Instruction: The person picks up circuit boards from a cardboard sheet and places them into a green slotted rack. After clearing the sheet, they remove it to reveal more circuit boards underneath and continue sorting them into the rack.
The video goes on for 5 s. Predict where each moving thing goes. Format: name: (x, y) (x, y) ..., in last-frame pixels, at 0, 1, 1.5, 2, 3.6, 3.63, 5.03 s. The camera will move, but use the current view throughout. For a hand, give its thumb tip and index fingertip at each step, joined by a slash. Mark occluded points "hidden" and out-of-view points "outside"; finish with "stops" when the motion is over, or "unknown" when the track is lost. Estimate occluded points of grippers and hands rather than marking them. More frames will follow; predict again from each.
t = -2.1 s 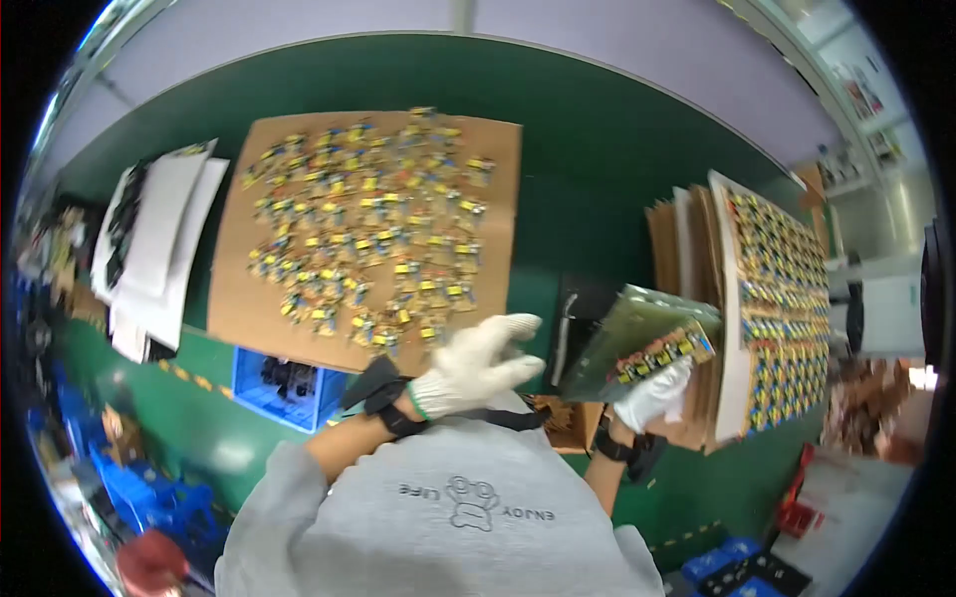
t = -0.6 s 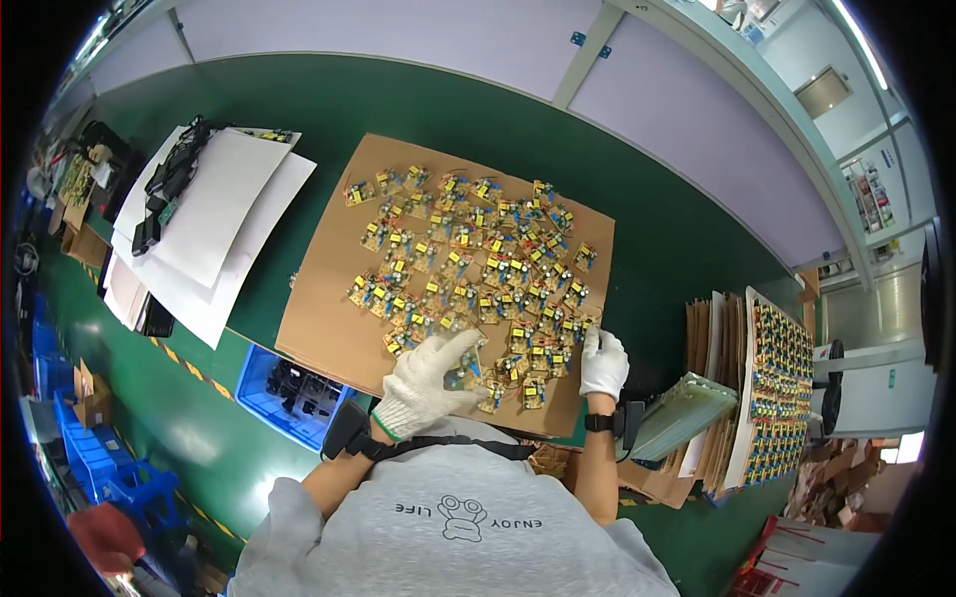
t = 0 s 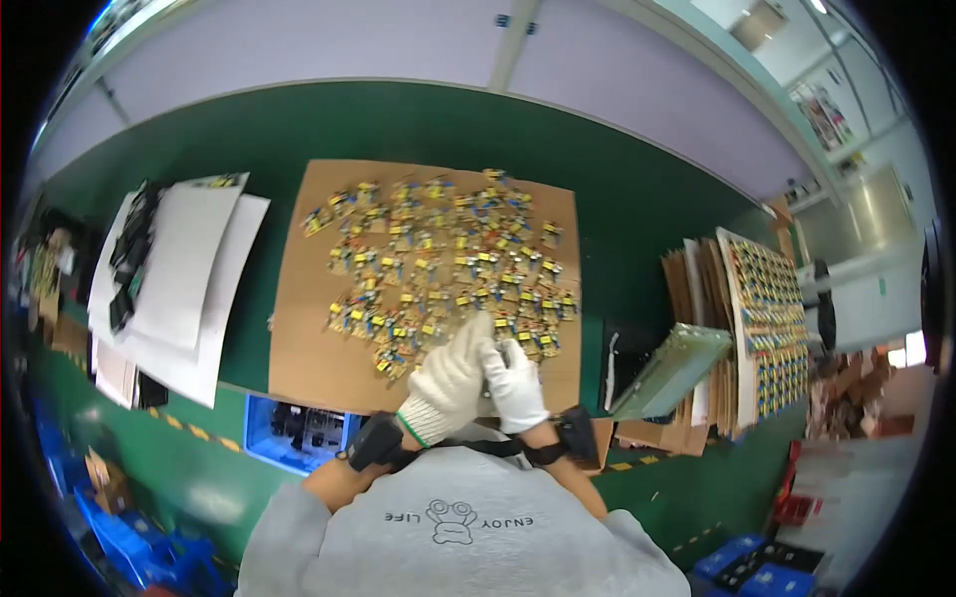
circuit board panel with yellow components: hidden (291, 385) (336, 378) (315, 345) hidden hidden hidden
circuit board panel with yellow components: hidden hidden hidden hidden (741, 383) (742, 386) (660, 378)
left hand: (486, 366)/(487, 314) (314, 396)/(257, 358) (356, 390)/(309, 337) (334, 360)/(294, 299) (505, 324)/(486, 284) (508, 324)/(490, 285) (624, 396)/(625, 353)
right hand: (482, 344)/(488, 358) (326, 352)/(342, 329) (330, 347)/(339, 351) (305, 282)/(318, 277) (732, 381)/(744, 384) (731, 381)/(742, 385) (689, 381)/(690, 371)

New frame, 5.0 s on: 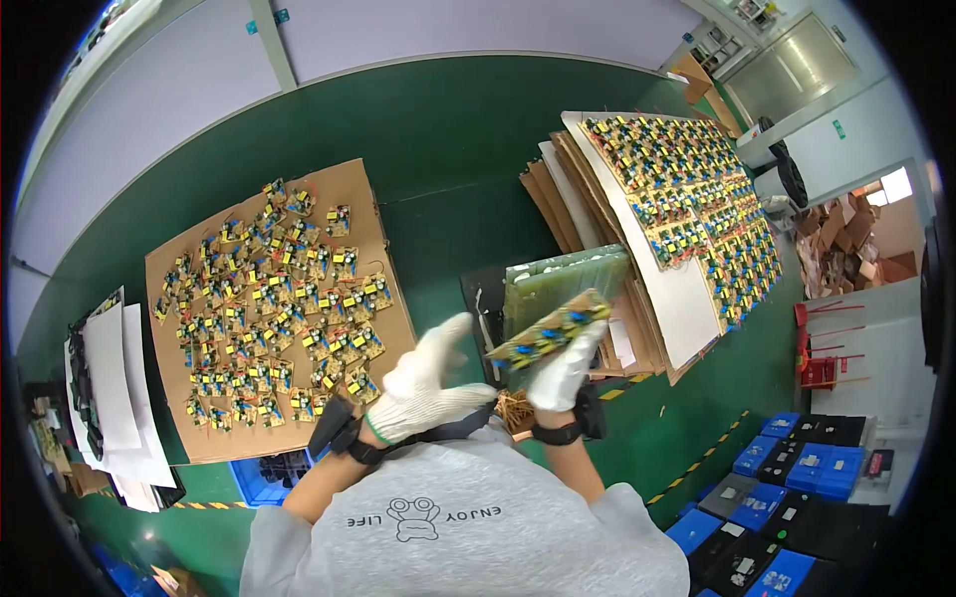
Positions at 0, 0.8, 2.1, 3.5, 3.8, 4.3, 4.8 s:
circuit board panel with yellow components: (550, 331) (588, 317) (425, 381) (154, 380) (177, 410) (176, 406) (180, 387)
left hand: (474, 382)/(462, 327) (440, 356)/(411, 292) (417, 398)/(398, 361) (165, 381)/(149, 374) (183, 409)/(171, 405) (184, 408)/(178, 404) (189, 388)/(170, 388)
right hand: (587, 326)/(595, 308) (566, 327)/(579, 326) (428, 345)/(435, 353) (173, 339)/(177, 310) (172, 354)/(166, 335) (179, 361)/(170, 326) (207, 375)/(185, 338)

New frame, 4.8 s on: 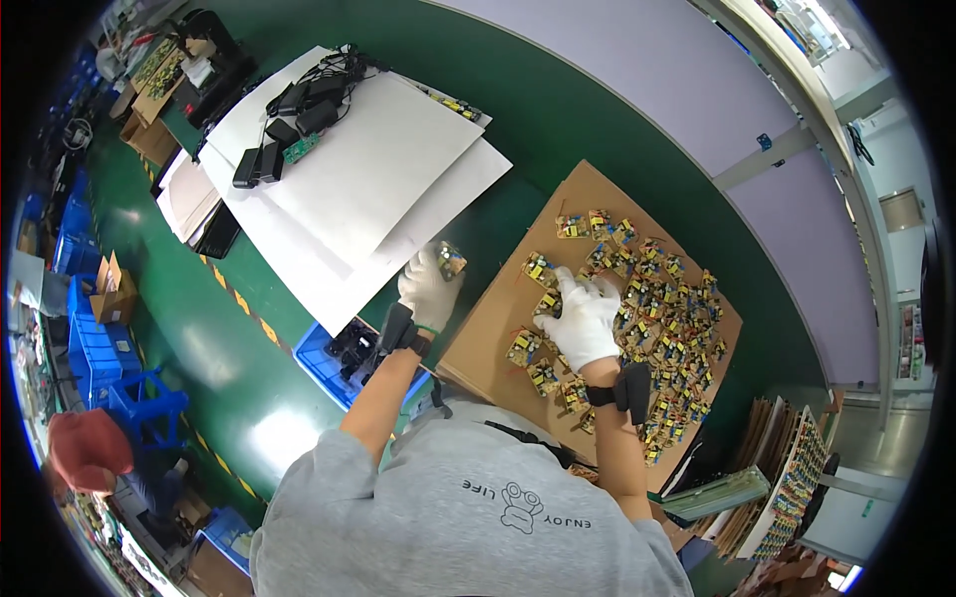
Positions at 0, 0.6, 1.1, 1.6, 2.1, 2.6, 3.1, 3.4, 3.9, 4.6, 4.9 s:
circuit board panel with yellow components: (450, 261) (465, 261) (475, 252) (458, 258) (497, 310) (531, 365) (505, 312) (509, 310) (513, 299) (494, 341) (485, 361)
left hand: (458, 273)/(437, 248) (467, 268)/(458, 238) (472, 260)/(471, 229) (472, 275)/(458, 250) (511, 334)/(496, 292) (519, 375)/(538, 340) (497, 326)/(498, 290) (497, 326)/(504, 288) (504, 312)/(514, 276) (529, 346)/(527, 281) (493, 357)/(483, 296)
right hand: (542, 318)/(562, 272) (565, 314)/(579, 300) (576, 336)/(586, 328) (599, 346)/(605, 341) (594, 351)/(598, 346) (558, 334)/(544, 344) (564, 237)/(566, 240) (546, 243)/(553, 223) (567, 257)/(553, 239) (535, 305)/(533, 316) (510, 317)/(495, 335)

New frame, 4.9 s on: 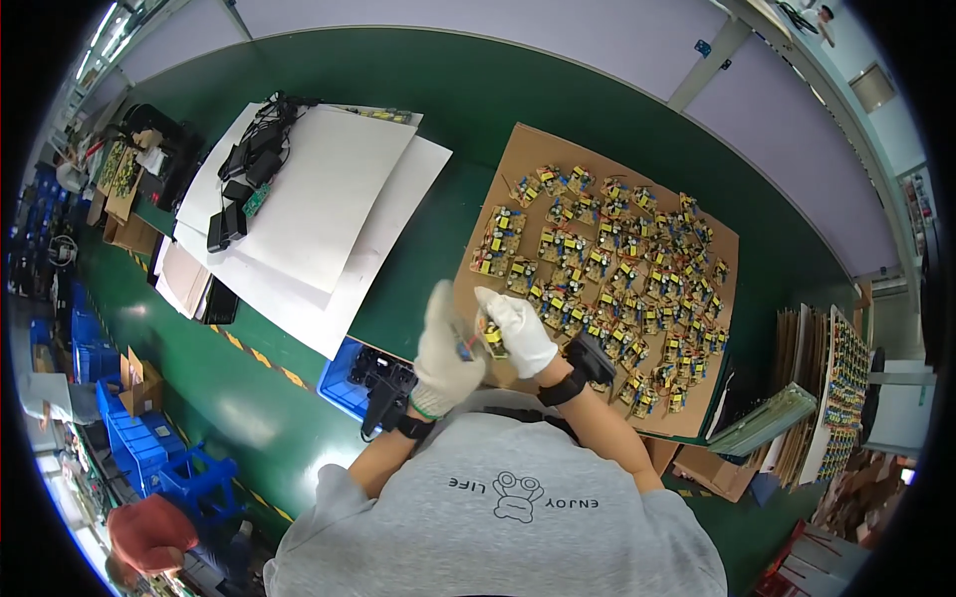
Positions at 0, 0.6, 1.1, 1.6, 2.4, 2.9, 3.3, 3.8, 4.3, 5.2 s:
circuit board panel with yellow components: hidden hidden hidden (841, 419) (835, 423) (795, 429) (797, 425) (781, 445) (783, 444) (583, 414)
left hand: (478, 340)/(445, 283) (464, 362)/(427, 308) (474, 328)/(451, 278) (500, 268)/(464, 228) (637, 367)/(635, 337) (707, 379)/(717, 346) (704, 391)/(713, 359) (746, 441)/(751, 396) (746, 434)/(736, 426) (549, 406)/(550, 383)
right hand: (483, 297)/(475, 318) (559, 277)/(576, 259) (630, 318)/(640, 311) (755, 399)/(760, 402) (825, 416)/(819, 411) (758, 431)/(762, 436) (771, 418)/(768, 427) (773, 444)/(767, 437) (775, 437)/(766, 427) (643, 362)/(653, 353)

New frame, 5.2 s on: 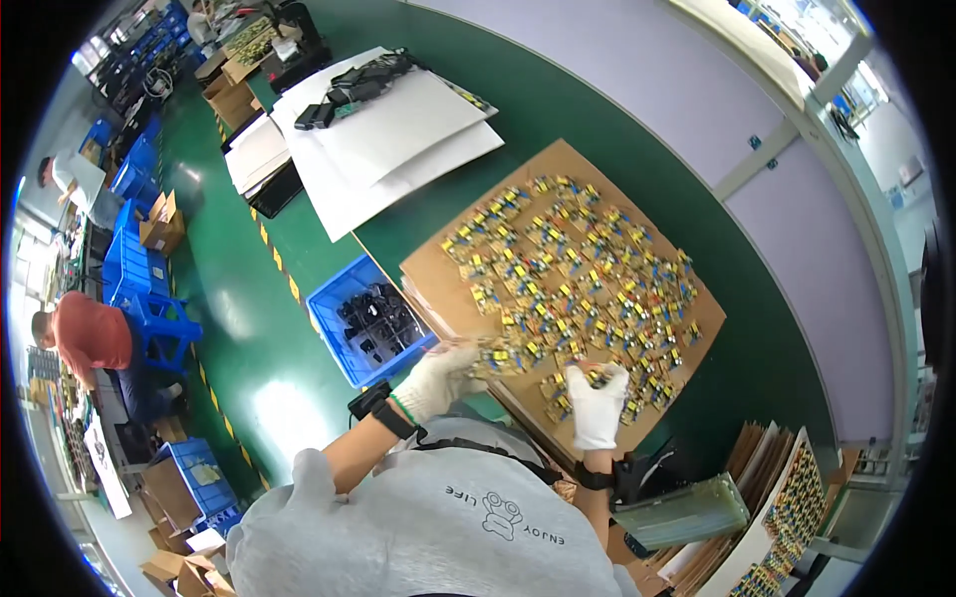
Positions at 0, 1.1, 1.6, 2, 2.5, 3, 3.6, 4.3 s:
circuit board panel with yellow components: (493, 355) (385, 265) (385, 288) (384, 297) (384, 298) (393, 303) (409, 297) (456, 327)
left hand: (472, 350)/(486, 340) (401, 274)/(419, 268) (382, 266)/(406, 269) (391, 286)/(409, 285) (389, 281)/(407, 284) (401, 288)/(413, 292) (412, 260)/(428, 291) (459, 330)/(475, 330)
right hand: (578, 367)/(593, 366) (427, 265)/(435, 271) (440, 297)/(462, 311) (448, 303)/(475, 284) (453, 310)/(477, 303) (454, 300)/(469, 292) (472, 308)/(485, 318) (447, 344)/(480, 325)

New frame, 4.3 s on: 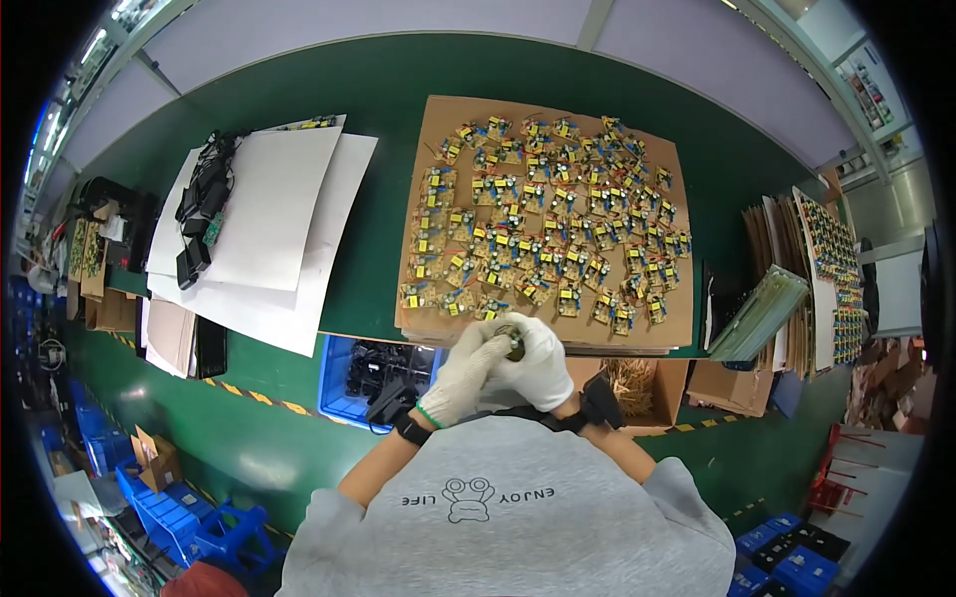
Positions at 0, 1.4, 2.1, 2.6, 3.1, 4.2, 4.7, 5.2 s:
circuit board panel with yellow components: hidden (841, 260) (813, 267) (813, 271) (775, 329) (782, 316) (738, 317) (714, 327)
left hand: (498, 337)/(505, 323) (524, 301)/(509, 249) (622, 269)/(601, 236) (630, 285)/(623, 251) (662, 291)/(657, 258) (666, 303)/(660, 273) (712, 332)/(701, 315) (689, 337)/(677, 320)
right hand: (493, 355)/(507, 316) (722, 305)/(739, 295) (826, 256)/(820, 271) (817, 265)/(817, 262) (748, 338)/(765, 331) (776, 318)/(775, 320) (690, 345)/(715, 299) (707, 296)/(700, 319)

